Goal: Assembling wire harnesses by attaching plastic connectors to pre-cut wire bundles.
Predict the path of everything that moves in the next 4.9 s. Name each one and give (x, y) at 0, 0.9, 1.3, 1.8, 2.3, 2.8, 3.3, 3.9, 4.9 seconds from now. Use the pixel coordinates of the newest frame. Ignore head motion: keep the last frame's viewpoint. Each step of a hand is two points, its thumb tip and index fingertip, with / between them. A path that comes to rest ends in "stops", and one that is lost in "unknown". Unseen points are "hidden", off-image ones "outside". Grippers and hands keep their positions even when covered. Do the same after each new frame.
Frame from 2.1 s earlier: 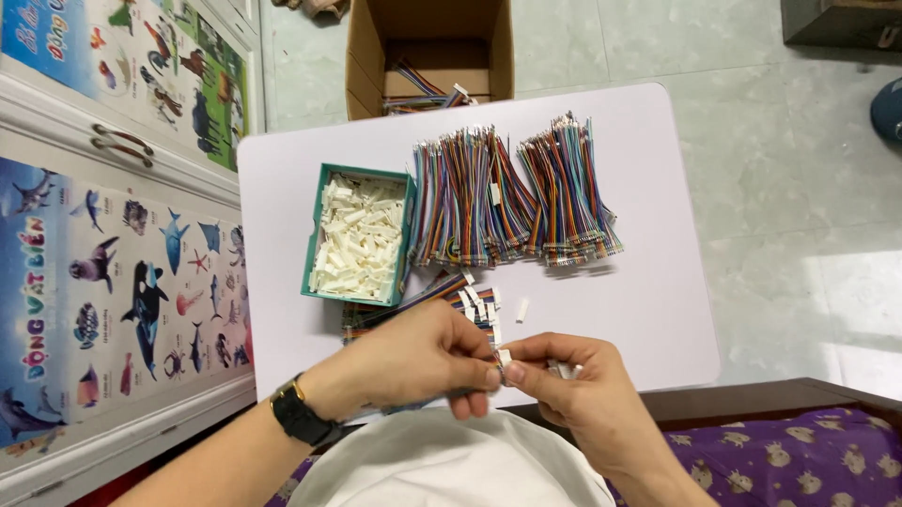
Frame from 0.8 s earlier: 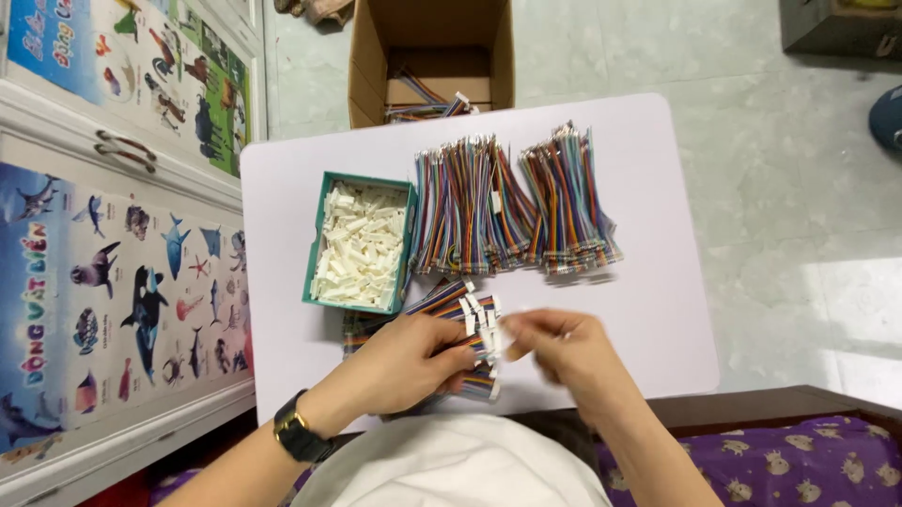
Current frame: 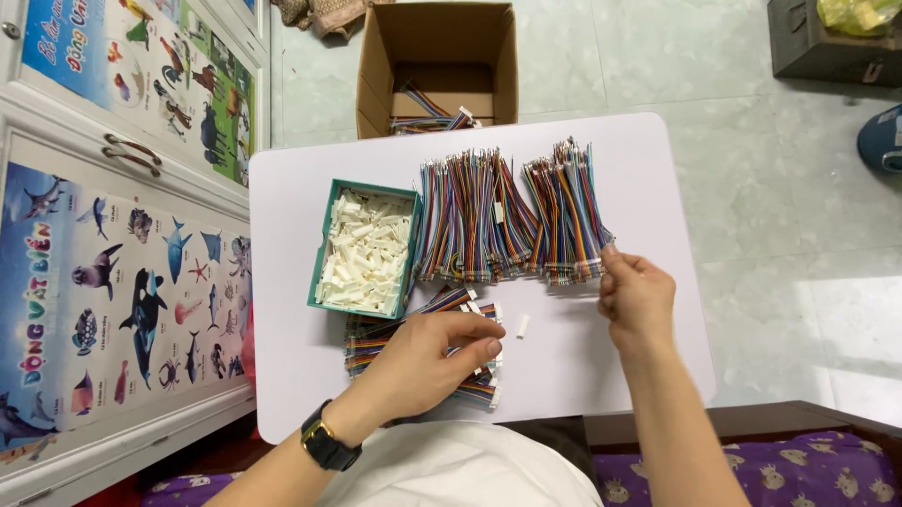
rainbow ribbon cable: (593, 204) (499, 295) (485, 380) (476, 406) (453, 411) (452, 403) (440, 381) (437, 410) (433, 399)
white plastic connector: hidden hidden hidden hidden hidden hidden (523, 340) (506, 361) (517, 381)
handful of white connectors: hidden (562, 377) hidden hidden hidden hidden (538, 380) (543, 365) (575, 393)
left hand: (492, 349)/(499, 341) (518, 318)/(526, 318) (529, 340)/(540, 341) (526, 366)/(533, 377) (512, 370)/(523, 383) (512, 354)/(523, 367) (487, 334)/(504, 336) (497, 389)/(506, 395) (492, 403)/(492, 418)
right hand: (610, 248)/(606, 260) (514, 374)/(514, 388) (564, 333)/(540, 337) (543, 324)/(521, 338) (514, 345)/(504, 326) (526, 326)/(501, 333) (542, 357)/(513, 320) (504, 359)/(496, 360) (532, 384)/(506, 371)

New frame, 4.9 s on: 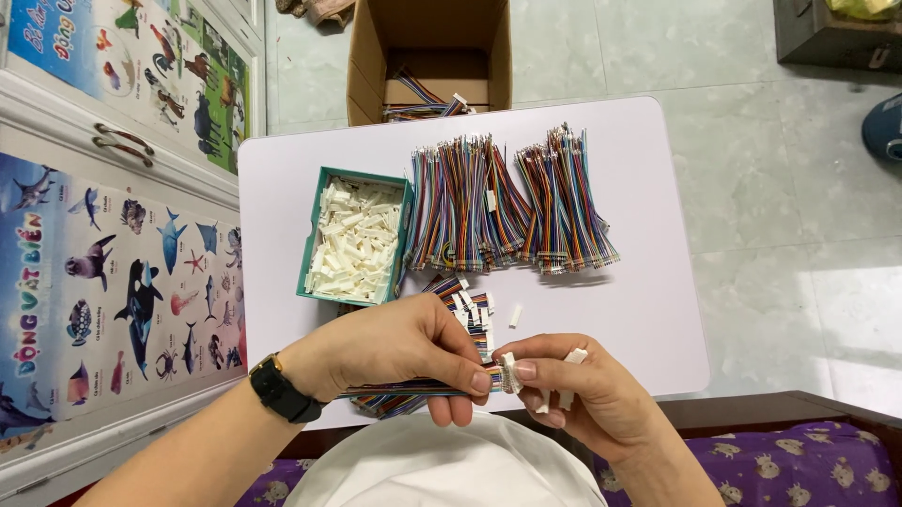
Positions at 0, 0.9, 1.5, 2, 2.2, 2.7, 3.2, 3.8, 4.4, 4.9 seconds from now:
rainbow ribbon cable: (423, 386) (422, 386) (421, 384) (420, 384) (420, 386) (416, 390) (402, 381) (402, 366) (409, 352) hidden
rainbow ribbon cable: hidden hidden hidden hidden hidden hidden hidden hidden (583, 204) (524, 275)
white plastic connector: (509, 369) (509, 371) (504, 363) (501, 362) (503, 361) (495, 365) (489, 365) (489, 342) (484, 320) hidden
handful of white connectors: (567, 380) (570, 382) (573, 366) (559, 367) (562, 359) (551, 362) (542, 367) (543, 348) (559, 348) (573, 349)
left hand: (482, 389)/(482, 404) (480, 390)/(480, 404) (481, 381)/(472, 399) (485, 387)/(472, 402) (487, 392)/(476, 405) (482, 387)/(468, 407) (473, 375)/(461, 403) (473, 356)/(462, 379) (463, 336)/(476, 304) (520, 324)/(539, 312)
right hand: (524, 371)/(498, 359) (524, 375)/(497, 362) (518, 369)/(503, 357) (508, 371)/(498, 362) (516, 367)/(502, 356) (502, 375)/(494, 362) (492, 377)/(485, 373) (497, 354)/(490, 340) (567, 253)/(603, 245) (533, 331)/(524, 332)

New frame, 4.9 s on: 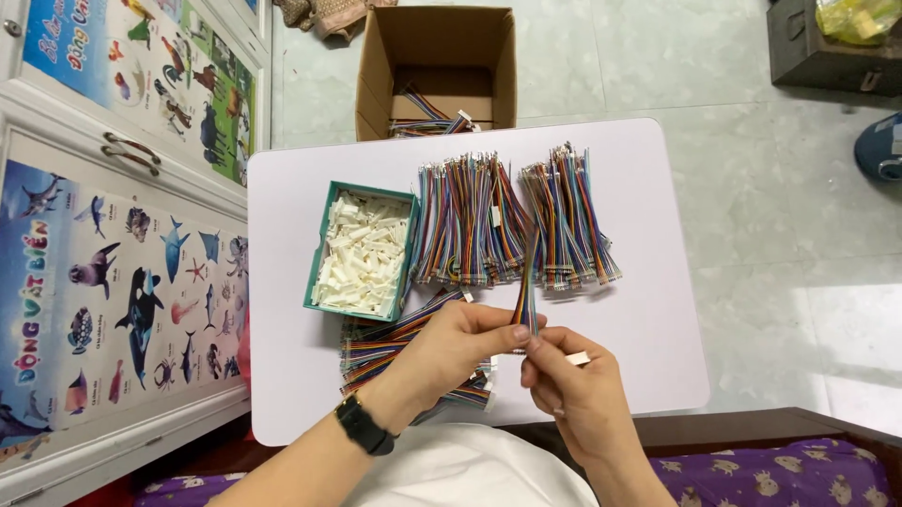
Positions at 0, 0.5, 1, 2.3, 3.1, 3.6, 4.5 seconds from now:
rainbow ribbon cable: (527, 289) (476, 329) (477, 403) (458, 411) (461, 404) (457, 410) (417, 392)
white plastic connector: hidden hidden hidden hidden (590, 351) (584, 349) (510, 298)
handful of white connectors: (575, 362) (548, 414) (603, 337) hidden hidden hidden (562, 372)
left hand: (523, 338)/(541, 326) (480, 264)/(500, 267) (518, 361)/(521, 371) (510, 350)/(524, 362) (509, 352)/(521, 356) (512, 357)/(528, 360) (459, 344)/(473, 348)
right hand: (535, 344)/(526, 345) (491, 418)/(487, 427) (556, 313)/(534, 341) (556, 322)/(518, 354) (539, 319)/(513, 349) (523, 327)/(503, 329) (542, 351)/(522, 334)

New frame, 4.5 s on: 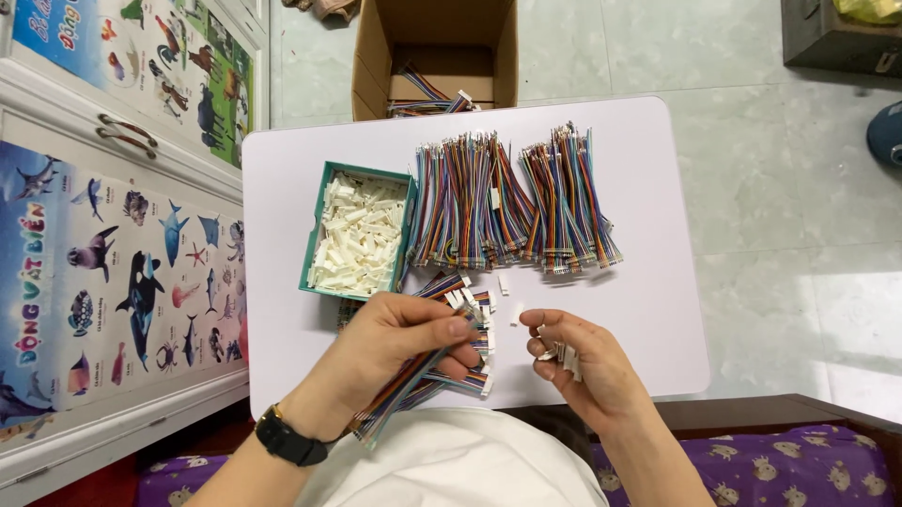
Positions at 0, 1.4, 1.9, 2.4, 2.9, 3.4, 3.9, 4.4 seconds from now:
rainbow ribbon cable: (416, 375) (436, 411) (430, 405) (425, 394) (423, 394) (422, 385) (419, 363) (420, 340)
white plastic connector: (516, 313) (535, 392) (527, 383) (521, 370) (510, 371) (514, 370) (509, 344) hidden
handful of white connectors: (564, 358) (593, 425) (589, 403) (585, 382) (572, 392) (572, 385) hidden hidden
left hand: (459, 327)/(473, 332) (506, 408)/(508, 423) (502, 403)/(503, 415) (501, 392)/(496, 405) (502, 393)/(488, 408) (500, 382)/(486, 412) (494, 359)/(478, 380) (465, 337)/(469, 308)
right hand: (543, 336)/(524, 319) (548, 398)/(527, 385) (539, 388)/(518, 375) (530, 381)/(517, 368) (513, 389)/(504, 374) (515, 385)/(502, 369) (512, 352)/(503, 340) (575, 270)/(592, 265)

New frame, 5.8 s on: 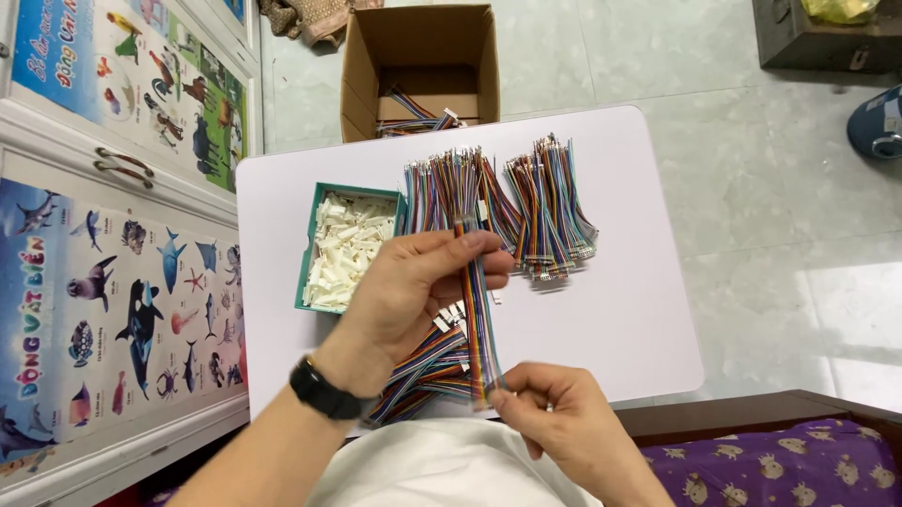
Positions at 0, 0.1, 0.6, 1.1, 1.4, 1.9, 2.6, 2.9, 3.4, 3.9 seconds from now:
rainbow ribbon cable: (476, 314) (481, 334) (473, 380) (457, 384) (459, 389) (456, 392) (448, 392) (438, 389) (430, 413) (429, 411)
white plastic connector: hidden hidden hidden hidden hidden hidden hidden (531, 347) (499, 384) (511, 384)
handful of white connectors: hidden hidden hidden (563, 366) hidden hidden hidden (551, 386) (528, 419) (569, 416)
left hand: (468, 242)/(492, 243) (493, 268)/(514, 267) (517, 349)/(521, 354) (506, 348)/(504, 361) (503, 356)/(511, 360) (504, 358)/(511, 362) (491, 342)/(506, 349) (480, 352)/(496, 354) (486, 400)/(499, 405) (487, 403)/(488, 418)
right hand: (494, 399)/(488, 409) (494, 420)/(482, 421) (553, 303)/(517, 325) (542, 301)/(512, 346) (536, 314)/(494, 341) (538, 315)/(517, 361) (527, 315)/(491, 332) (530, 360)/(512, 326) (500, 396)/(484, 390) (522, 385)/(498, 376)

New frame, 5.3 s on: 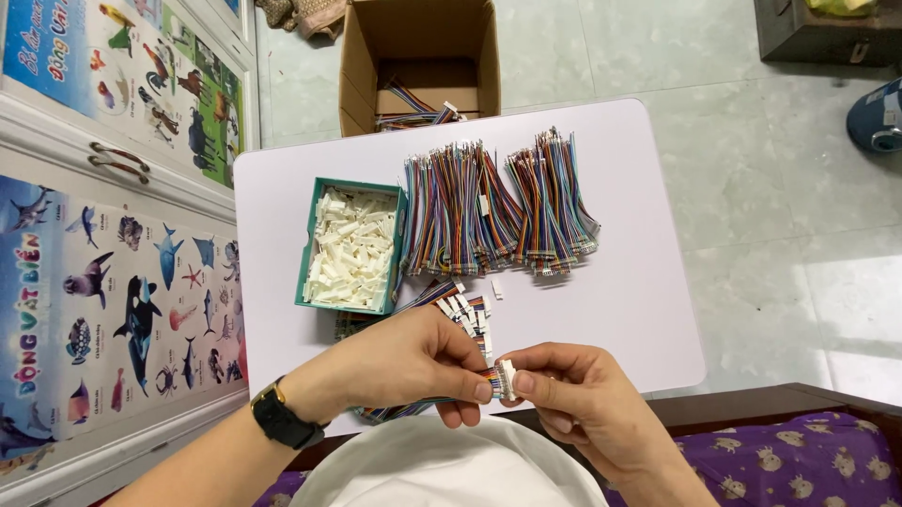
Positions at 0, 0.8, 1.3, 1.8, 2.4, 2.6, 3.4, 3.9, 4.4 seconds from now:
rainbow ribbon cable: (423, 397) (419, 405) (411, 381) (425, 371) (428, 379) (428, 380) (427, 378) (424, 382) (419, 382)
white plastic connector: (507, 379) (494, 387) (498, 371) (505, 359) (504, 366) (505, 365) (503, 365) (499, 366) (493, 362)
handful of white connectors: hidden (548, 397) (551, 383) hidden hidden hidden hidden hidden (541, 371)
left hand: (483, 398)/(479, 410) (478, 405)/(480, 415) (480, 386)/(473, 414) (477, 378)/(465, 392) (480, 388)/(474, 403) (480, 387)/(474, 401) (473, 383)/(465, 400) (463, 389)/(463, 406) (476, 384)/(470, 400)
right hand: (522, 386)/(504, 370) (496, 402)/(487, 389) (502, 385)/(491, 372) (515, 365)/(504, 352) (513, 375)/(502, 358) (516, 371)/(503, 358) (514, 370)/(500, 354) (511, 373)/(499, 355) (504, 373)/(492, 354)

